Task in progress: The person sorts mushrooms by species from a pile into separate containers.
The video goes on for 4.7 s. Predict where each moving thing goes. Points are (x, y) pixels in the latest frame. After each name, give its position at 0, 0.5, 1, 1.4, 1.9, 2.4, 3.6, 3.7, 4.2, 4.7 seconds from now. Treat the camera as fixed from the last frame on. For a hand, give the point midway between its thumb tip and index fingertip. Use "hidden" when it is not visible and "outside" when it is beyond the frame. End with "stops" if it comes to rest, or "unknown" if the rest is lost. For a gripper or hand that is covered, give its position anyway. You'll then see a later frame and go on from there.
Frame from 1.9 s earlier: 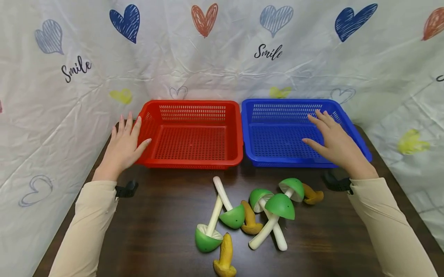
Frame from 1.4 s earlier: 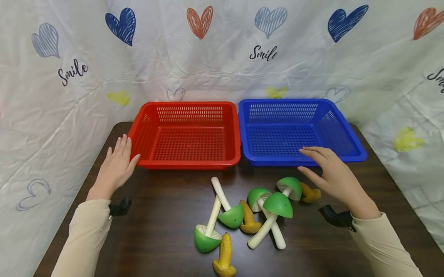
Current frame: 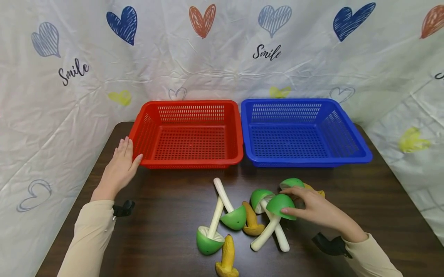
green-capped mushroom with white stem: (277, 218) (277, 216) (280, 205) (272, 185) (260, 170) (248, 151) (225, 133) (223, 132) (211, 136) (204, 137)
right hand: (288, 202) (286, 200) (287, 188) (283, 170) (273, 155) (259, 136) (239, 120) (238, 120) (225, 124) (217, 126)

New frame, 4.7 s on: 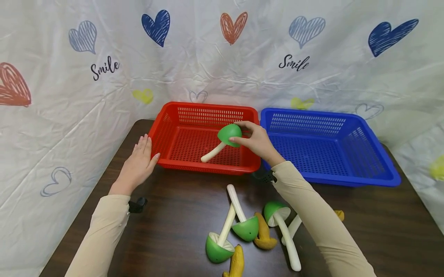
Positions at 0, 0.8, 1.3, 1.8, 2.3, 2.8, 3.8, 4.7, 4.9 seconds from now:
green-capped mushroom with white stem: (224, 142) (220, 153) (228, 154) stops
right hand: (237, 132) (233, 140) (238, 140) (238, 142) (249, 145) (263, 155) (305, 217) (301, 249) (298, 250)

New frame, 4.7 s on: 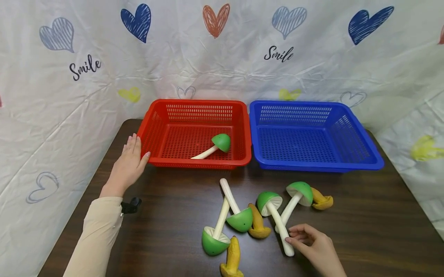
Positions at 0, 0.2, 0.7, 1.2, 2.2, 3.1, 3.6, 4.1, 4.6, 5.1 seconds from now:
green-capped mushroom with white stem: (275, 215) (276, 215) (276, 215) (277, 215) (278, 216) (279, 217) (278, 214) (277, 199) (268, 189) (257, 173)
right hand: (294, 236) (291, 237) (289, 238) (291, 235) (293, 235) (294, 235) (295, 231) (295, 220) (287, 209) (275, 192)

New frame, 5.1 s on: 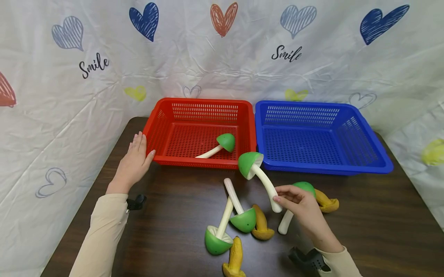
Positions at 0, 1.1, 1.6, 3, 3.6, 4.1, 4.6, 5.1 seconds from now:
green-capped mushroom with white stem: (261, 175) (247, 141) (237, 134) (206, 134) (199, 146) (202, 143) (200, 146) (200, 146)
right hand: (279, 194) (264, 161) (254, 153) (225, 146) (219, 148) (222, 148) (230, 148) (241, 163)

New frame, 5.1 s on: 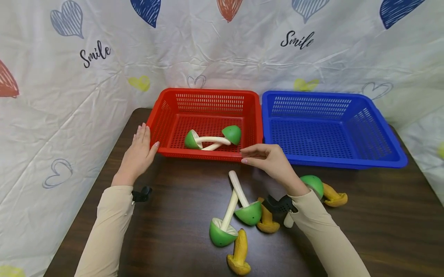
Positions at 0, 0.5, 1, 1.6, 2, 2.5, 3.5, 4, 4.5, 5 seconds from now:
green-capped mushroom with white stem: (245, 203) (245, 203) (245, 203) (245, 203) (245, 204) (245, 203) (244, 198) (244, 197) (244, 195) (247, 194)
right hand: (248, 157) (261, 180) (273, 195) (266, 204) (261, 208) (259, 212) (256, 208) (257, 208) (257, 207) (262, 206)

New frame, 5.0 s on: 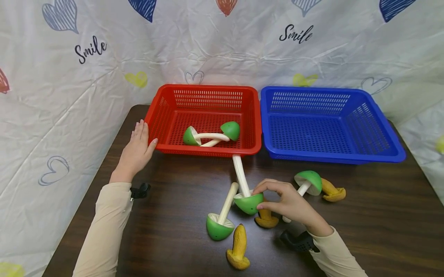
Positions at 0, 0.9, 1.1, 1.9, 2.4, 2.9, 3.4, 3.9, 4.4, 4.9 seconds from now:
green-capped mushroom with white stem: (246, 190) (246, 189) (244, 192) (241, 186) (235, 162) (236, 140) (235, 130) stops
right hand: (261, 202) (260, 203) (259, 206) (258, 199) (251, 175) (250, 149) (246, 137) (245, 135) (246, 135) (248, 142)

